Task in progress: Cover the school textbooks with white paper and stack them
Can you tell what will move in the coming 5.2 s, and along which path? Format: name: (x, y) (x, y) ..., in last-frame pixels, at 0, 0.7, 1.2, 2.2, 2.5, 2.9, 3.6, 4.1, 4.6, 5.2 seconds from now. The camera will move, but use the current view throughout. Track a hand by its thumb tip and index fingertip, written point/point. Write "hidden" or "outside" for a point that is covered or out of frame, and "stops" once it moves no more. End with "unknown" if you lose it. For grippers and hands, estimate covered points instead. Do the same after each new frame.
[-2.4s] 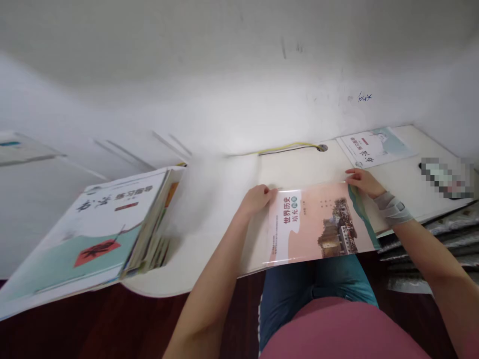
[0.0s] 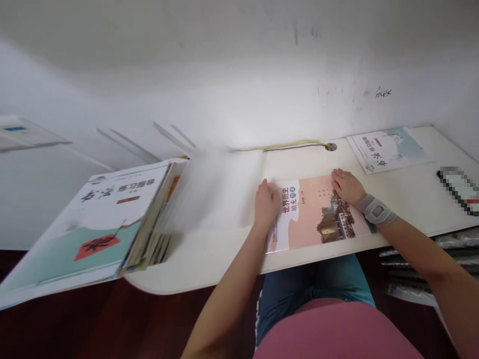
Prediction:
pink world history workbook: (318, 211) (317, 208) (318, 209) (317, 211) (316, 210) (317, 211) (339, 183) (391, 146) (392, 147) (386, 151)
left hand: (275, 190)/(267, 179) (276, 184)/(274, 183) (273, 182)/(269, 189) (300, 188)/(298, 179) (281, 183)/(278, 184) (271, 178)/(273, 183) (287, 191)/(280, 189) (358, 153)/(354, 150) (356, 150)/(353, 149) (255, 189)/(250, 187)
right hand: (333, 182)/(330, 174) (336, 174)/(334, 172) (337, 167)/(344, 172) (331, 178)/(328, 171) (335, 177)/(332, 169) (335, 177)/(332, 170) (418, 154)/(405, 144) (381, 207)/(374, 205) (379, 209)/(372, 206) (370, 212)/(366, 208)

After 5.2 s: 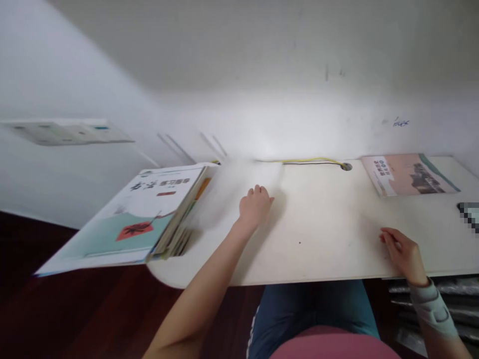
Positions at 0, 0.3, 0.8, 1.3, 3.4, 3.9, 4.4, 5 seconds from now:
white and green calligraphy book: (135, 214) (135, 214) (135, 214) (135, 214) (142, 215) (56, 159) (207, 202) (290, 225)
clear plastic book cover sheet: (239, 194) (239, 195) (244, 200) (309, 209) (303, 227) stops
left hand: (272, 199)/(268, 196) (260, 210)/(259, 215) (279, 202)/(281, 198) (259, 218)/(261, 217) (170, 220)/(175, 220) outside unknown
right hand: (384, 236)/(379, 232) (347, 237)/(342, 232) (289, 245)/(306, 214) (391, 232)/(385, 216) (349, 260)/(350, 236) (347, 249)/(351, 227) (357, 247)/(351, 230) (349, 244)/(348, 228)

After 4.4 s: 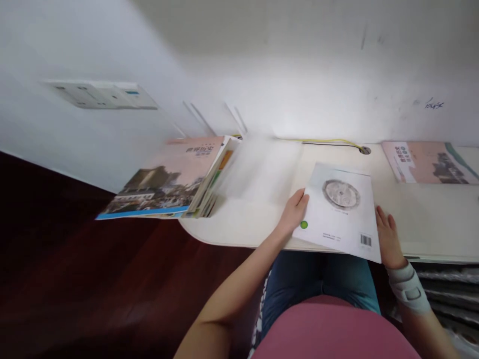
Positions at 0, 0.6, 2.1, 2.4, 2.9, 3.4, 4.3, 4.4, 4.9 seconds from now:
white and green calligraphy book: (232, 169) (305, 201) (317, 196) (322, 198) (324, 200) stops
right hand: (369, 227)/(364, 211) (362, 223)/(362, 209) (341, 216)/(343, 196) (383, 216)/(388, 200) (385, 221)/(383, 208) (388, 221)/(381, 208) (375, 230)/(383, 207) (373, 230)/(383, 206) (375, 228)/(374, 214)

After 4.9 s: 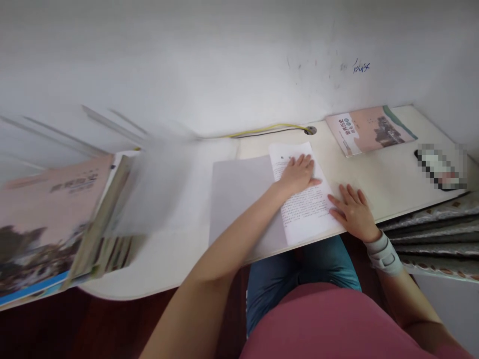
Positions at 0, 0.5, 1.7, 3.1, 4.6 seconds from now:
left hand: (320, 181)/(313, 163) (320, 176)/(311, 155) (315, 166)/(310, 151) (329, 223)/(327, 191) (338, 207)/(329, 185)
right hand: (333, 211)/(330, 197) (331, 212)/(328, 197) (332, 212)/(329, 197) (335, 211)/(333, 194) (350, 202)/(356, 183)

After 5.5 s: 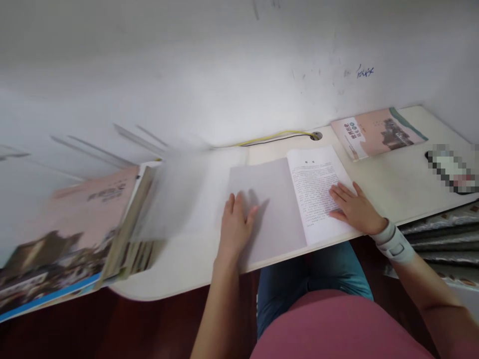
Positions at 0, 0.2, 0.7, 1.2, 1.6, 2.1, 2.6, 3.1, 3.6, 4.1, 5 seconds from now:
white and green calligraphy book: (292, 204) (291, 206) (286, 207) (279, 206) (281, 209) (280, 208) (283, 207) (283, 207) (283, 207) (287, 205) (327, 188)
clear plastic book cover sheet: (296, 204) (296, 206) (292, 208) (287, 209) (288, 210) (285, 209) (289, 208) (286, 208) (287, 208) (289, 206) (276, 199)
left hand: (257, 206)/(242, 193) (250, 216)/(238, 202) (243, 221)/(232, 205) (239, 225)/(230, 211) (238, 224)/(229, 210) (234, 224)/(224, 211) (239, 225)/(226, 210) (240, 225)/(228, 210) (240, 226)/(231, 211) unknown
right hand: (331, 212)/(328, 193) (329, 214)/(328, 195) (328, 214)/(330, 196) (301, 238)/(306, 206) (307, 232)/(311, 204) (305, 229)/(314, 199) (313, 240)/(320, 214) (299, 191)/(305, 175) (301, 208)/(309, 188) (304, 223)/(310, 201) (369, 187)/(366, 177)

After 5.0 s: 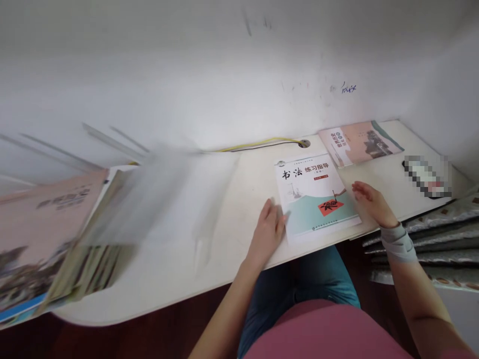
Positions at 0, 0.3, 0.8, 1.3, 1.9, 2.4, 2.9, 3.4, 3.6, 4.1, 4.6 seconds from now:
white and green calligraphy book: (314, 194) (316, 195) (312, 193) (306, 196) (305, 199) (298, 203) (296, 204) (295, 209) (296, 209) (293, 209) (290, 211)
left hand: (285, 218)/(281, 207) (291, 223)/(284, 210) (298, 227)/(286, 209) (313, 212)/(305, 223) (265, 222)/(261, 219) (237, 231)/(233, 218) (234, 230)/(228, 218) (273, 248)/(268, 225) (266, 246)/(266, 229) (271, 243)/(267, 222) (267, 249)/(260, 228)
right hand: (354, 193)/(351, 184) (344, 196)/(344, 189) (340, 196)/(330, 187) (323, 207)/(318, 187) (285, 231)/(280, 205) (276, 228)/(270, 212) (271, 228)/(266, 211) (267, 207)/(263, 191) (266, 192)/(263, 181) (284, 198)/(279, 178) (282, 210)/(273, 190)

